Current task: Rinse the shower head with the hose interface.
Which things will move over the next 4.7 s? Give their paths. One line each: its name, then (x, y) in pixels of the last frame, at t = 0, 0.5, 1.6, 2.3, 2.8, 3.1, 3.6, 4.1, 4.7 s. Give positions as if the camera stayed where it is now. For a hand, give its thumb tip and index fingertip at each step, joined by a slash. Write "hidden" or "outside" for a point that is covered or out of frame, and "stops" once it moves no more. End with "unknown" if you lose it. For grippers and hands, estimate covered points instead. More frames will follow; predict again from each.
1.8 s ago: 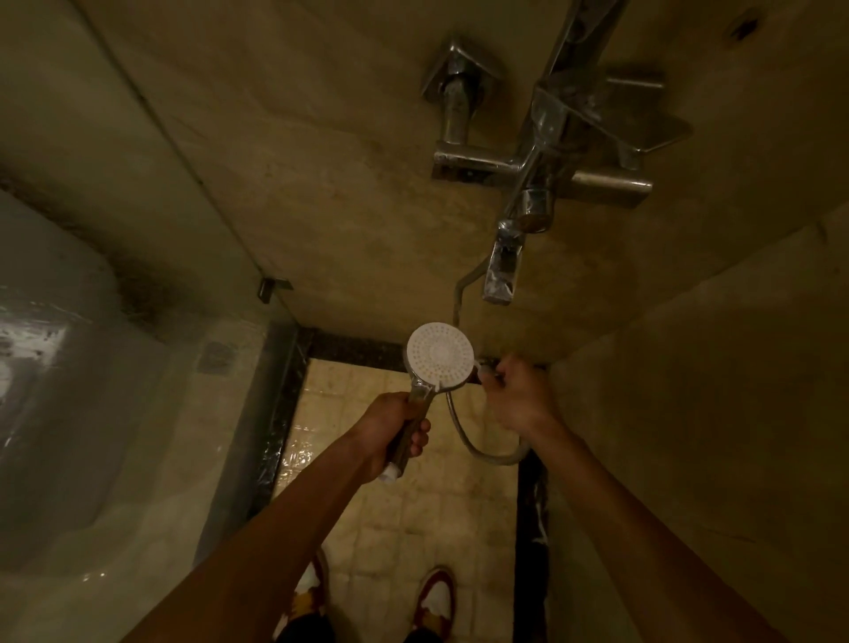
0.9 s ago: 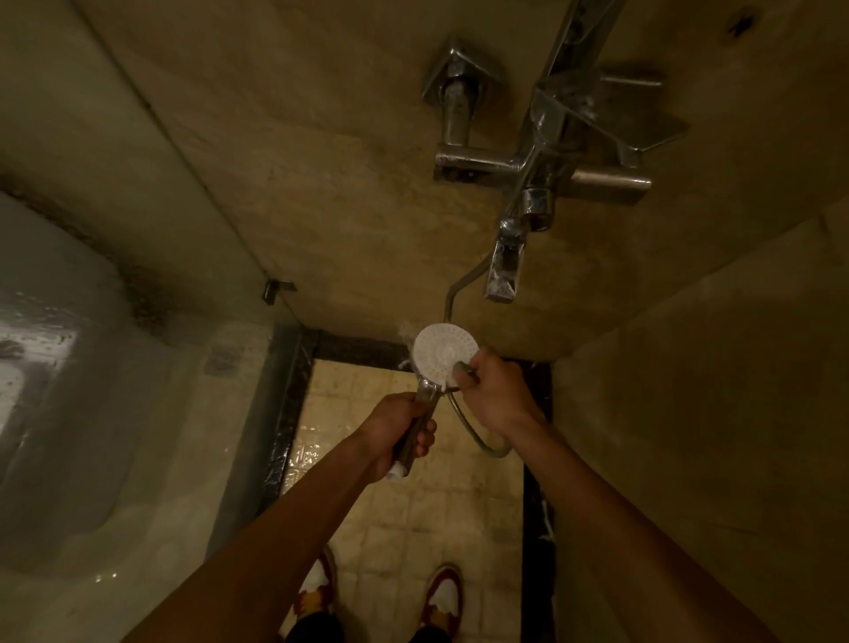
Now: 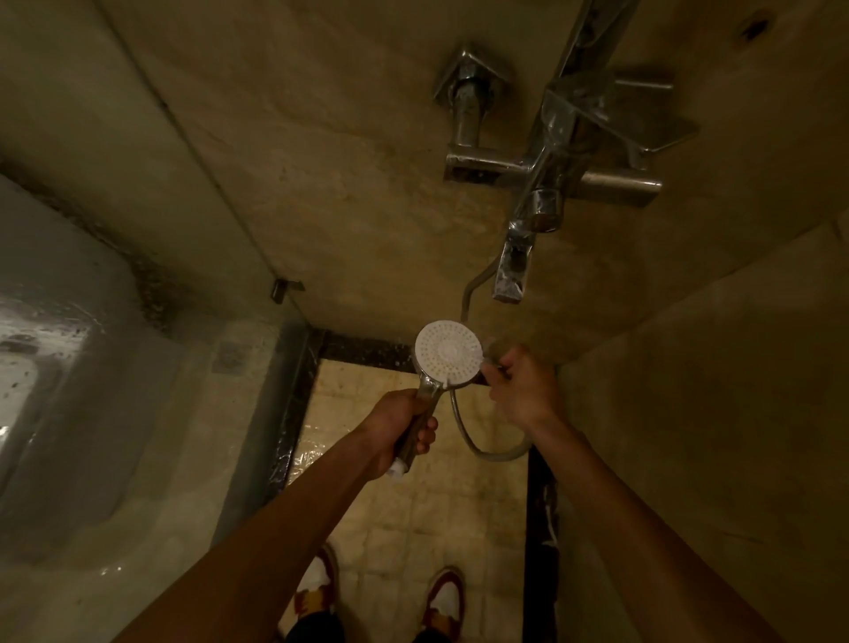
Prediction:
chrome handheld shower head: (438, 373) (435, 375) (440, 378) (430, 380) (429, 380) (427, 377) (419, 368) (415, 350) (408, 355)
flexible metal shower hose: (475, 449) (477, 458) (477, 451) (467, 454) (466, 459) (474, 449) (468, 467) (501, 491) (528, 487)
chrome faucet lever: (626, 113) (626, 113) (626, 113) (626, 113) (626, 113) (626, 113) (626, 113) (608, 119) (603, 140)
left hand: (426, 400)/(439, 403) (423, 405)/(437, 407) (428, 406)/(441, 408) (417, 408)/(431, 409) (416, 409)/(427, 413) (412, 407)/(427, 409) (402, 401)/(419, 399) (399, 394)/(418, 388) (390, 404)/(412, 398)
right hand: (482, 361)/(496, 374) (473, 355)/(485, 365) (469, 354)/(483, 359) (467, 353)/(482, 356) (458, 354)/(474, 355) (472, 374)/(489, 383) (483, 317)/(488, 335) (584, 235)/(596, 242) (581, 272)/(576, 258)

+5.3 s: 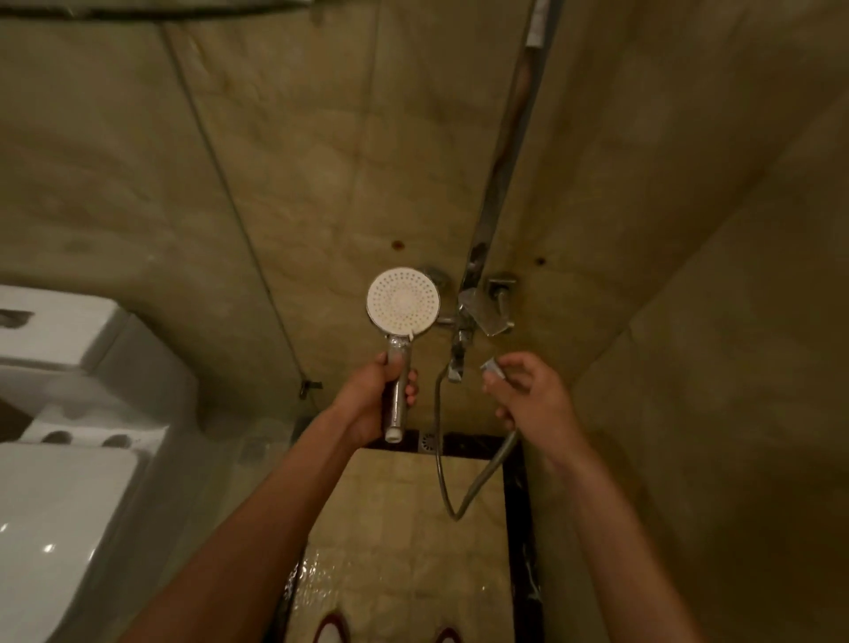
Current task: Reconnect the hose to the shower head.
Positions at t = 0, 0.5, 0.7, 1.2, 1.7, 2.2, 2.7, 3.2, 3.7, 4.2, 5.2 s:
chrome handheld shower head: (401, 325) (454, 189) (476, 128) (485, 61) (472, 55) (481, 62) (537, 60) (549, 30) (573, 37) (573, 8) (591, 4)
flexible metal shower hose: (452, 514) (499, 550) (494, 543) (470, 504) (507, 464) (524, 468) (530, 514) (497, 520) (506, 545) (533, 565) (510, 533)
left hand: (404, 366)/(407, 360) (473, 247)/(471, 232) (498, 199)/(495, 169) (508, 145)/(509, 109) (510, 127)/(538, 122) (542, 142)/(552, 133) (584, 115)/(568, 124) (580, 143)/(559, 136) (570, 136)/(583, 144) (617, 146)/(619, 117) (607, 137)/(591, 125)
right hand: (489, 369)/(491, 361) (501, 376)/(501, 369) (501, 334)/(503, 330) (505, 276)/(494, 277) (534, 276)/(507, 296) (561, 274)/(537, 272) (561, 290)/(537, 302) (541, 309)/(510, 316) (555, 314)/(527, 309) (573, 305)/(545, 304) (561, 290)/(535, 291)

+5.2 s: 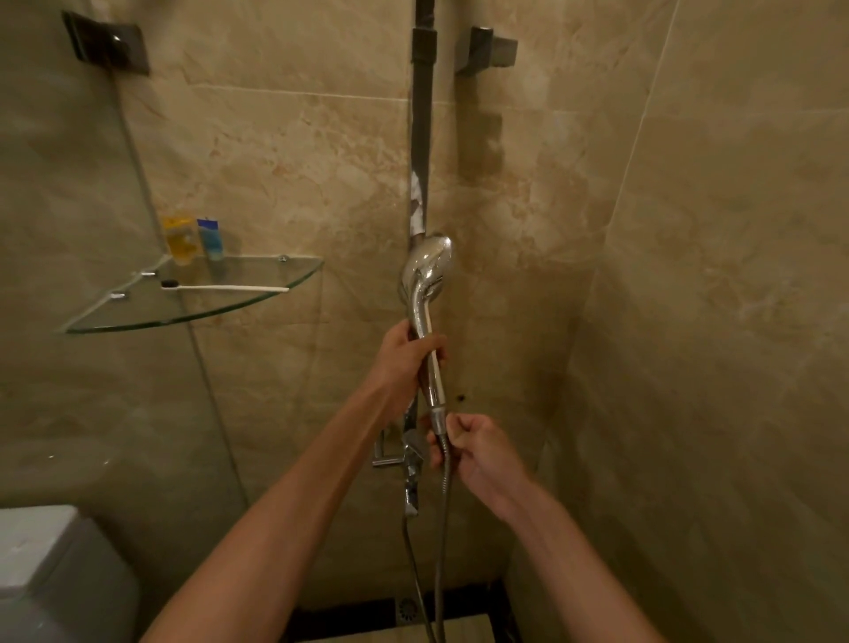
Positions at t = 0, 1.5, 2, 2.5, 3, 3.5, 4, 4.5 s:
chrome handheld shower head: (422, 292) (391, 293) (413, 291) (414, 295) (422, 279) (413, 285) (393, 304) (407, 298)
flexible metal shower hose: (439, 590) (445, 555) (453, 556) (456, 558) (443, 560) (450, 555) stops
left hand: (445, 342)/(437, 337) (441, 341)/(445, 314) (444, 332)/(446, 334) (447, 343)/(436, 338) (457, 353)/(465, 325) (452, 340)/(444, 340) (454, 323)/(435, 336) (451, 318)/(448, 338)
right hand: (441, 423)/(426, 426) (456, 423)/(437, 415) (456, 401)/(438, 400) (441, 411)/(435, 405) (447, 413)/(432, 412) (447, 419)/(432, 413) (439, 420)/(427, 416) (446, 417)/(434, 413)

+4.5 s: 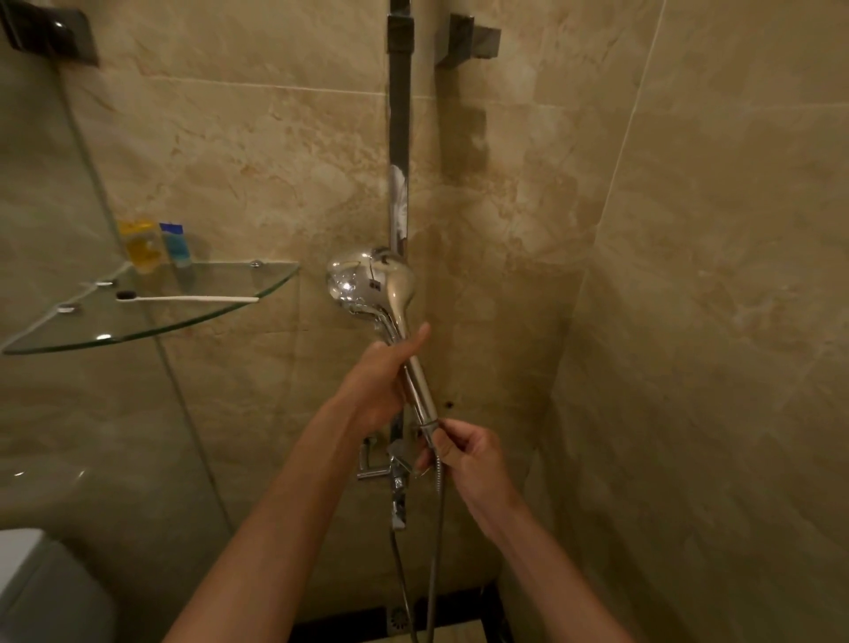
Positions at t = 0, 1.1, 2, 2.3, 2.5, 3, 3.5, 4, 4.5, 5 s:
chrome handheld shower head: (385, 308) (416, 292) (417, 301) (416, 301) (405, 304) (393, 310) (389, 318) (392, 321) (421, 327) (447, 369)
flexible metal shower hose: (432, 590) (421, 593) (442, 595) (440, 597) (445, 601) (442, 605) (431, 605) (440, 615) (418, 620) outside
left hand: (432, 330)/(430, 349) (423, 341)/(449, 341) (432, 351)/(445, 338) (426, 339)/(440, 333) (439, 341)/(429, 348) (438, 367)/(406, 363) (419, 360)/(419, 360) (421, 371)/(435, 354) (453, 429)/(452, 443) (446, 476)/(454, 481)
right hand: (429, 436)/(416, 432) (439, 434)/(418, 433) (445, 441)/(430, 436) (440, 438)/(428, 435) (427, 442)/(422, 431) (420, 450)/(409, 460) (422, 448)/(412, 450) (421, 463)/(409, 471) (435, 466)/(416, 467) (493, 424)/(459, 431)

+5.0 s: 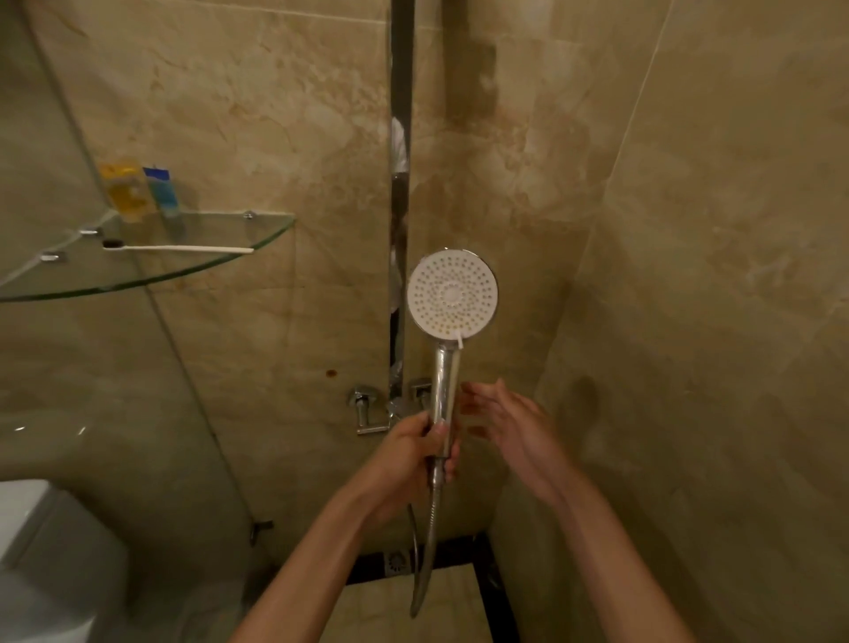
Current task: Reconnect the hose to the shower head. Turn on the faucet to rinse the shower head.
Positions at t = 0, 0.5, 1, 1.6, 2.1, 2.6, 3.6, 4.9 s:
chrome handheld shower head: (450, 325) (484, 387) (518, 429) (548, 477) (550, 475) (557, 477) (561, 476) (576, 478)
flexible metal shower hose: (418, 599) (453, 602) (432, 601) (456, 559) (475, 556) (471, 550) (468, 553) (472, 561)
left hand: (448, 429)/(455, 434) (484, 487)/(496, 503) (406, 452)/(413, 456) (420, 415)/(421, 417) (418, 423)/(419, 423) (409, 412)/(414, 412) (417, 419)/(413, 415) (416, 417)/(411, 417)
right hand: (496, 379)/(461, 386) (484, 420)/(457, 426) (510, 456)/(501, 452) (560, 478)/(531, 492) (561, 473)/(531, 500) (568, 477)/(538, 508) (572, 478)/(542, 501) (588, 479)/(558, 497)

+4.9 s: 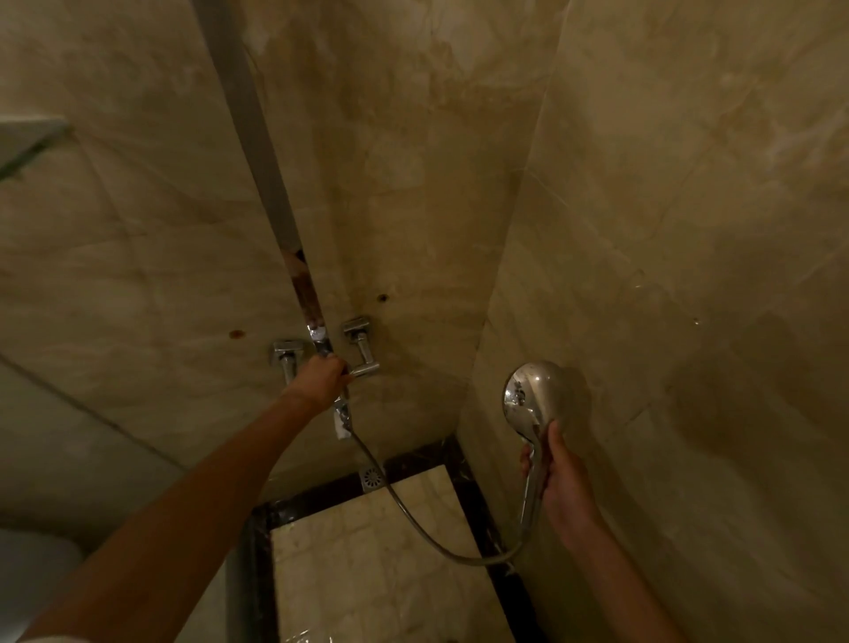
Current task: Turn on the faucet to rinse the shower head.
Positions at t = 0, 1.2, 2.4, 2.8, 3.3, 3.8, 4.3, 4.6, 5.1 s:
chrome handheld shower head: (536, 424) (534, 417) (537, 415) (544, 415) (557, 410) (543, 411) (541, 413) (542, 414) (548, 414)
right hand: (550, 425)/(517, 446) (547, 418)/(517, 446) (550, 416)/(522, 447) (560, 411)/(531, 446) (568, 404)/(540, 439) (559, 405)/(533, 441) (555, 407)/(529, 442) (558, 407)/(529, 440) (561, 408)/(535, 436)

